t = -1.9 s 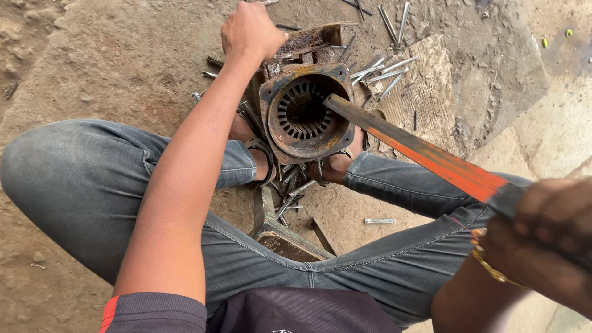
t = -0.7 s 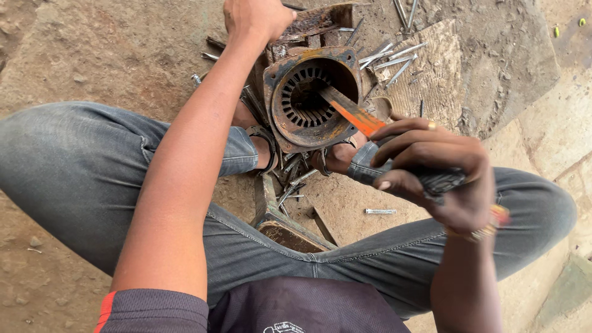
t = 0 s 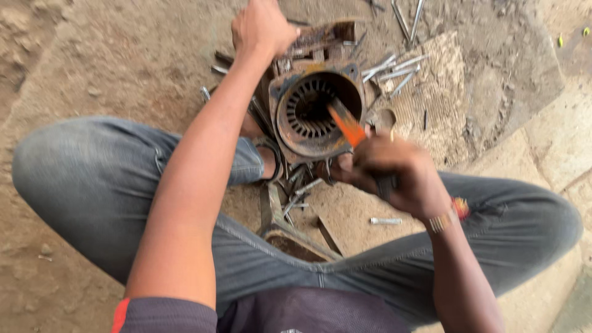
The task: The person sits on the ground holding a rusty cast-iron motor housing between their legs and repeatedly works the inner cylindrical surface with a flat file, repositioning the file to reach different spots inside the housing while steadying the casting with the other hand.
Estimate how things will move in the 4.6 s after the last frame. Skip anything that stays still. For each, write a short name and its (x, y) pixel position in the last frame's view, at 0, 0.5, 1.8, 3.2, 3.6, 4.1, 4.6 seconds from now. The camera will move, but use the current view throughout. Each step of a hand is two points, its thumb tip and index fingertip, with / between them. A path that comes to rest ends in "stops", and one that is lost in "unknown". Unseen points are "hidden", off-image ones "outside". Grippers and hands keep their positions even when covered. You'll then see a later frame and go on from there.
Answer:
orange flat file blade with black handle: (354, 135) (375, 138) (366, 125) (373, 121) (407, 141) (374, 124) (380, 115)
right hand: (345, 175)/(359, 176) (378, 184)/(389, 178) (361, 158)/(370, 151) (382, 160)/(389, 150) (417, 147)/(427, 139) (382, 147)/(388, 135) (391, 138)/(397, 126)

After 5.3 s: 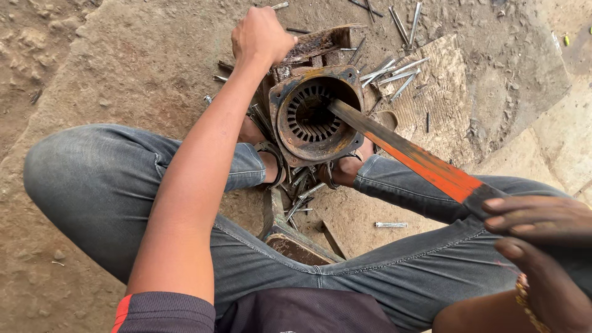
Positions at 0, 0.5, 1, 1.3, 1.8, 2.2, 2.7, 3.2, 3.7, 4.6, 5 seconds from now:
orange flat file blade with black handle: (453, 182) (447, 183) (448, 183) (442, 182) (478, 159) (414, 165) (368, 134) (362, 126) (365, 118) (351, 116) (352, 114)
right hand: (504, 242)/(518, 228) (486, 238)/(504, 230) (486, 237)/(501, 236) (487, 237)/(499, 234) (549, 234)/(562, 208) (435, 206)/(449, 201) (369, 148)/(375, 143) (365, 139)/(371, 138) (391, 131)/(391, 134) (357, 151)/(363, 136) (363, 142)/(364, 124)

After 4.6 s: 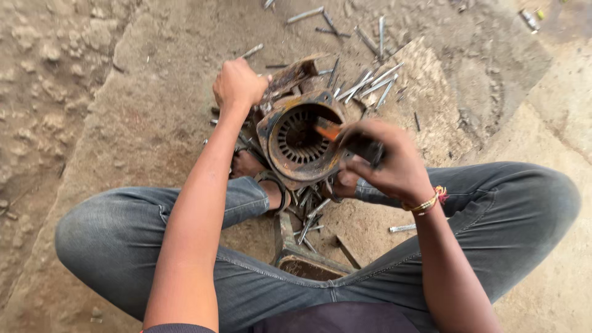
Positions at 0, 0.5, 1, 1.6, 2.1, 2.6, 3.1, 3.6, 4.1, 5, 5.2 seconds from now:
orange flat file blade with black handle: (333, 134) (332, 132) (353, 128) (342, 143) (338, 145) (348, 136) (363, 168) (378, 183) (395, 188) (402, 189) (400, 190)
left hand: (269, 77)/(248, 77) (268, 77)/(246, 77) (267, 76)/(243, 76) (267, 77)/(245, 76) (267, 77)/(244, 77) (264, 76)/(250, 73) (303, 109)/(284, 67) (307, 108)/(287, 78) (308, 109)/(285, 82) (274, 107)/(287, 63) (276, 115)/(286, 64)
right hand: (345, 164)/(347, 150) (349, 155)/(345, 138) (358, 143)/(364, 130) (342, 159)/(346, 144) (341, 150)/(345, 134) (353, 138)/(360, 129) (377, 191)/(383, 182) (401, 215)/(409, 216) (421, 220)/(432, 221) (423, 223)/(435, 224) (421, 224)/(434, 226)

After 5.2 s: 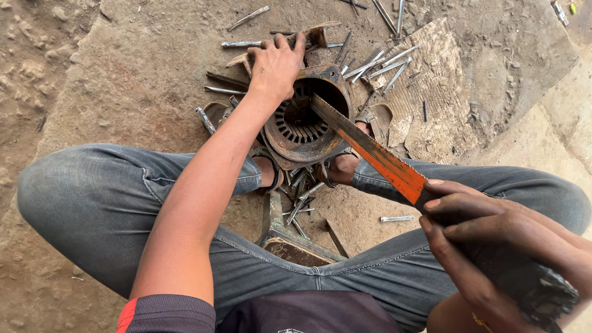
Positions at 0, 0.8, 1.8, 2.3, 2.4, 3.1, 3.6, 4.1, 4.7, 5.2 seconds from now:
orange flat file blade with black handle: (409, 182) (423, 174) (467, 144) (349, 151) (346, 138) (344, 117) (352, 113) (352, 117) (377, 107) (347, 131)
left hand: (281, 86)/(297, 30) (283, 88)/(291, 28) (288, 85)/(296, 25) (288, 88)/(295, 27) (288, 88)/(295, 28) (293, 79)/(299, 32) stops
right hand: (427, 221)/(442, 225) (443, 202)/(463, 216) (500, 185)/(509, 187) (352, 153)/(365, 156) (347, 151)/(356, 149) (354, 137)/(363, 132) (365, 138)/(375, 132) (364, 139)/(375, 136) (382, 114)/(400, 107) (344, 148)/(357, 144)

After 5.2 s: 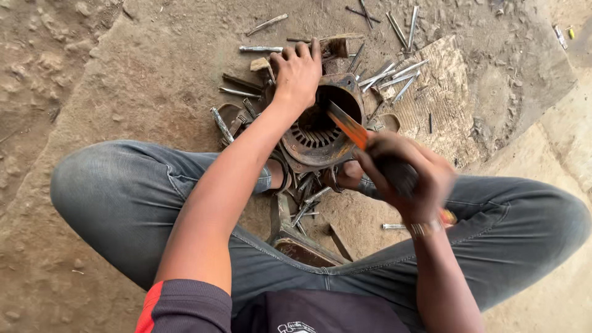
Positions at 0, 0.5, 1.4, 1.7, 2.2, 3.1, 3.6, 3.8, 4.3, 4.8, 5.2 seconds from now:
orange flat file blade with black handle: (361, 138) (364, 129) (453, 169) (431, 173) (420, 178) (412, 183) (410, 184) (413, 183) (444, 167) (426, 169) (370, 146)
right hand: (357, 154)/(369, 150) (361, 145)/(379, 138) (469, 197)/(504, 207) (440, 201)/(468, 210) (427, 206)/(458, 217) (420, 210)/(447, 224) (420, 214)/(447, 224) (424, 215)/(451, 223) (479, 192)/(501, 206) (447, 198)/(466, 202) (369, 144)/(383, 146)

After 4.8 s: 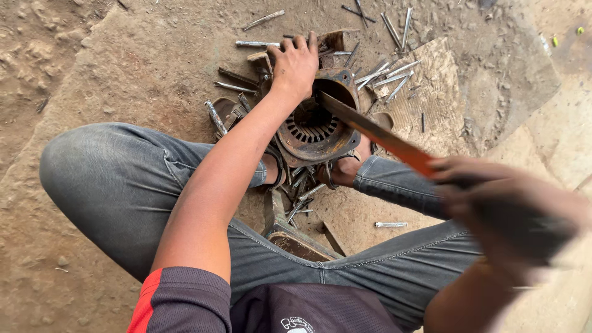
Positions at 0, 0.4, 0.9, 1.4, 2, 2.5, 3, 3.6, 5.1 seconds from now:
orange flat file blade with black handle: (421, 163) (366, 139) (346, 116) (340, 109) (344, 109) (358, 110) (367, 127) (346, 110) (347, 117)
left hand: (301, 88)/(309, 31) (299, 88)/(309, 34) (303, 80)/(311, 32) (299, 87)/(308, 36) (300, 84)/(310, 33) (299, 83)/(309, 33) (304, 63)/(309, 32) (304, 64)/(310, 33) (297, 71)/(307, 34)
right hand: (442, 191)/(460, 195) (366, 138)/(379, 139) (346, 145)/(357, 131) (352, 123)/(358, 113) (357, 139)/(367, 130) (362, 133)/(385, 122) (363, 140)/(387, 124) (351, 132)/(369, 113) (355, 127)/(379, 101)

